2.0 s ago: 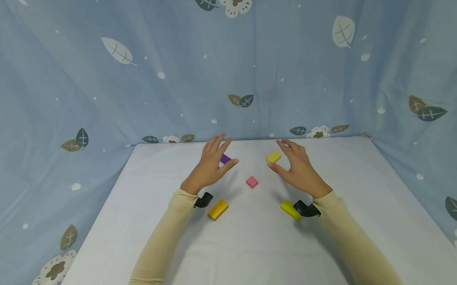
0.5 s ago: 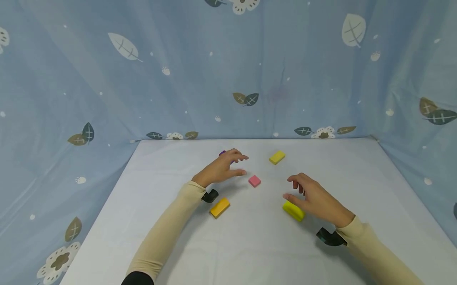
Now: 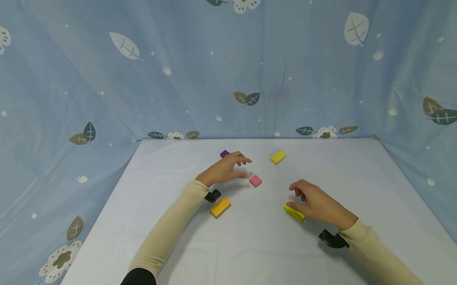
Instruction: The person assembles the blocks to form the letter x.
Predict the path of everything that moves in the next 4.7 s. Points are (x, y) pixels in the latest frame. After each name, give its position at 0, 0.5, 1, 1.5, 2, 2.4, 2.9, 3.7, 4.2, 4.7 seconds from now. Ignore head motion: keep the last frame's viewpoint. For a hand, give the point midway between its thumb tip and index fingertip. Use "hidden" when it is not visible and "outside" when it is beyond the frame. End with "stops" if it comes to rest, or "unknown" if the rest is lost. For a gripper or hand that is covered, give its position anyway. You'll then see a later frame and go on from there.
bright yellow rectangular block: (294, 211) (294, 211) (294, 211) (294, 211) (294, 211) (294, 211) (293, 211) (292, 209) (290, 206) (285, 202)
left hand: (249, 170) (251, 174) (254, 179) (255, 182) stops
right hand: (289, 201) (290, 207) (290, 211) (291, 213) (292, 214) (292, 214) (292, 213) (290, 211) (288, 209) (284, 205)

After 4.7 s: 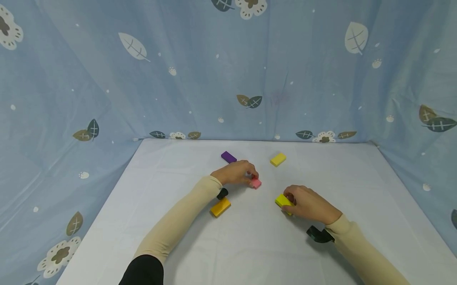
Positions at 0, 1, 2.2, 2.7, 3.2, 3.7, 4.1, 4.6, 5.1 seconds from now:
bright yellow rectangular block: (285, 203) (281, 200) (276, 196) (274, 196) (273, 195) (272, 195) stops
right hand: (283, 206) (279, 202) (274, 198) (272, 196) (271, 196) stops

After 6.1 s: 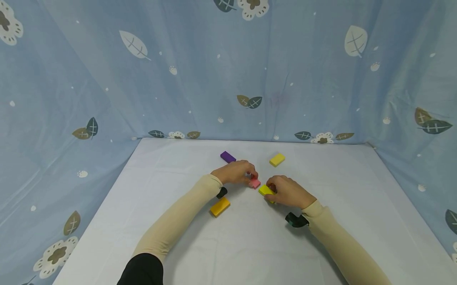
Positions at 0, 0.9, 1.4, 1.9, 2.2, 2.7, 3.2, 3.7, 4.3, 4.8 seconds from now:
right hand: (266, 196) (264, 195) (263, 195) (262, 194) (262, 195) (262, 194) (262, 194) (262, 192) (262, 185) (261, 184)

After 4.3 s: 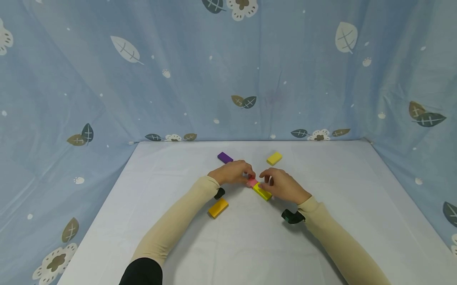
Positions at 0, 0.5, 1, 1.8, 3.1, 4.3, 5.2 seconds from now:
left hand: (252, 184) (252, 184) (252, 184) (252, 184) (249, 174) (222, 184) (218, 199)

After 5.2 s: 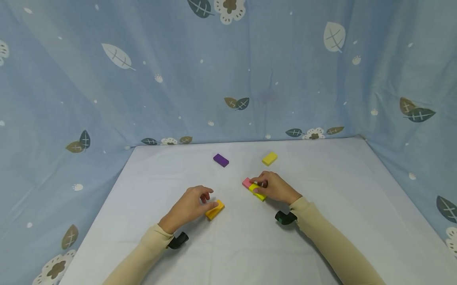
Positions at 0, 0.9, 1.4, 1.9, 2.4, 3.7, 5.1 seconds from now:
orange rectangular block: (214, 210) (214, 210) (214, 210) (215, 209) (215, 208) (217, 203) (224, 197)
left hand: (213, 201) (214, 212) (215, 212) (214, 212) (214, 211) (217, 206) (225, 199)

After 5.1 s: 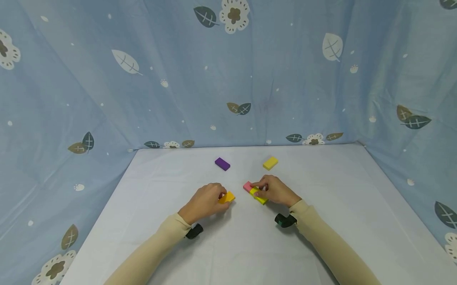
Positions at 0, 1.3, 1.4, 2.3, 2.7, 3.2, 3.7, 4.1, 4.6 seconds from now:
orange rectangular block: (225, 199) (230, 197) (231, 197) (233, 196) (236, 196) (237, 195) stops
left hand: (226, 202) (231, 198) (231, 198) (233, 198) (235, 198) (236, 198) stops

